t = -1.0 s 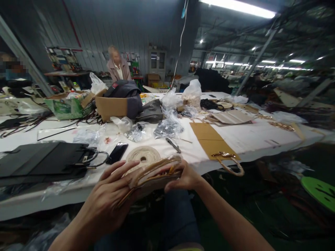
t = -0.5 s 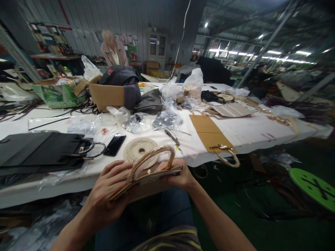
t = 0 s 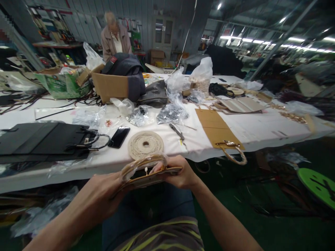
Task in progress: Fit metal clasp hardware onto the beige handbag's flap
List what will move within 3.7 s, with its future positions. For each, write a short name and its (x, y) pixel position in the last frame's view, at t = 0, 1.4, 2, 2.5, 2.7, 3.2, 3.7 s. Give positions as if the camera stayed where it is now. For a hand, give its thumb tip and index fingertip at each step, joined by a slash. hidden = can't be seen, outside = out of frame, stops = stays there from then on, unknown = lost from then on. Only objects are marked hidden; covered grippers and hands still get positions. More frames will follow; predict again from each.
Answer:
beige handbag: (147, 180) (148, 160) stops
left hand: (128, 186)/(135, 184) (131, 144)/(129, 144) (134, 142)/(131, 144) (133, 142)/(131, 137) (132, 142)/(134, 137) (135, 143)/(132, 144) (138, 146)/(131, 148)
right hand: (159, 179)/(154, 174) (150, 142)/(153, 139) (151, 140)/(153, 137) (151, 139)/(152, 130) stops

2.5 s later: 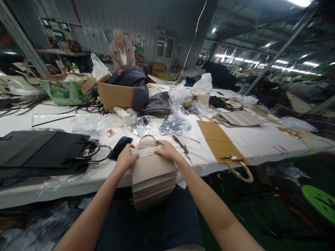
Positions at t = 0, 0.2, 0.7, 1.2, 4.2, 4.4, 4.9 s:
left hand: (137, 155)/(134, 149) (136, 155)/(138, 148) (139, 156)/(136, 157) (142, 160)/(135, 162) (141, 158)/(137, 152) stops

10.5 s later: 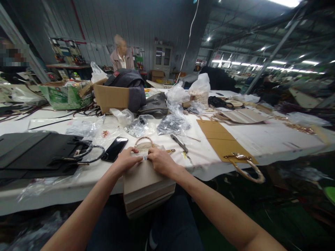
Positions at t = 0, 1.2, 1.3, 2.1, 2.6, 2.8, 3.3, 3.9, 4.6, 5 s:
slim dark metal hand tool: (180, 143) (179, 139) (181, 136) (181, 138) (156, 154) (156, 155) (155, 155) (154, 154) (155, 154) (157, 152)
left hand: (141, 159)/(137, 154) (141, 161)/(136, 153) (141, 161)/(136, 153) (142, 159)/(127, 151) (143, 160)/(135, 163) (149, 164)/(140, 163) (150, 165)/(146, 162) (148, 165)/(146, 162) stops
right hand: (154, 160)/(150, 163) (173, 135)/(175, 134) (177, 131)/(178, 129) (174, 135)/(175, 133) (152, 156)/(153, 155) (152, 157)/(154, 157) (152, 158)/(153, 157) (151, 157)/(153, 158) (151, 157)/(151, 157) (152, 153)/(153, 153)

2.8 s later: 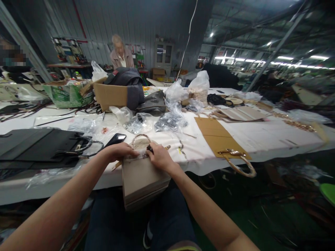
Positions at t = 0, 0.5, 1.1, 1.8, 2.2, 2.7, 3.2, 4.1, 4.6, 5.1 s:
slim dark metal hand tool: (151, 149) (149, 149) (149, 148) (150, 148) (150, 146) (145, 147) (140, 147) (144, 144) (149, 144) (149, 143)
right hand: (147, 151)/(149, 151) (147, 152)/(149, 151) (147, 152)/(148, 152) (146, 151)/(147, 151) (146, 147)/(148, 147) (149, 131)/(150, 144) (145, 130)/(150, 144) (151, 128)/(155, 142) (152, 130)/(152, 143) (147, 131)/(152, 146)

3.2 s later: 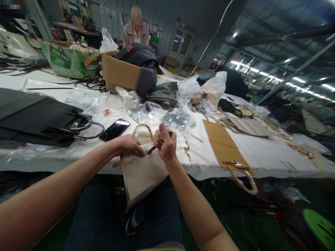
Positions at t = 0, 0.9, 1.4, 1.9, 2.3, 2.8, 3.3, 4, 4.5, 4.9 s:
slim dark metal hand tool: (158, 145) (160, 143) (164, 144) (163, 144) (160, 144) (167, 147) (158, 145) stops
right hand: (163, 124)/(162, 141) (170, 123)/(167, 139) (171, 126)/(165, 140) (165, 126)/(164, 143) (161, 126)/(161, 143) (173, 128)/(170, 146) (158, 126)/(160, 144) stops

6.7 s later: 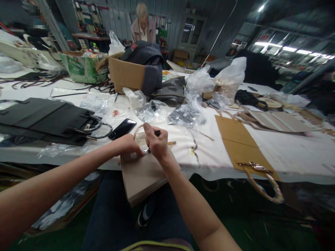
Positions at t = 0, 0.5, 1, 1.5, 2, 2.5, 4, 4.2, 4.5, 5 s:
slim dark metal hand tool: (153, 142) (152, 139) (152, 139) (151, 140) (149, 139) (149, 137) (143, 138) (145, 138) (148, 137) (140, 140)
right hand: (145, 124)/(151, 140) (141, 121)/(149, 137) (143, 120)/(150, 136) (143, 119)/(149, 135) (137, 120)/(147, 136) (139, 120)/(147, 138) (138, 116)/(150, 131) (131, 115)/(142, 126) (140, 111)/(151, 125) (135, 122)/(144, 139)

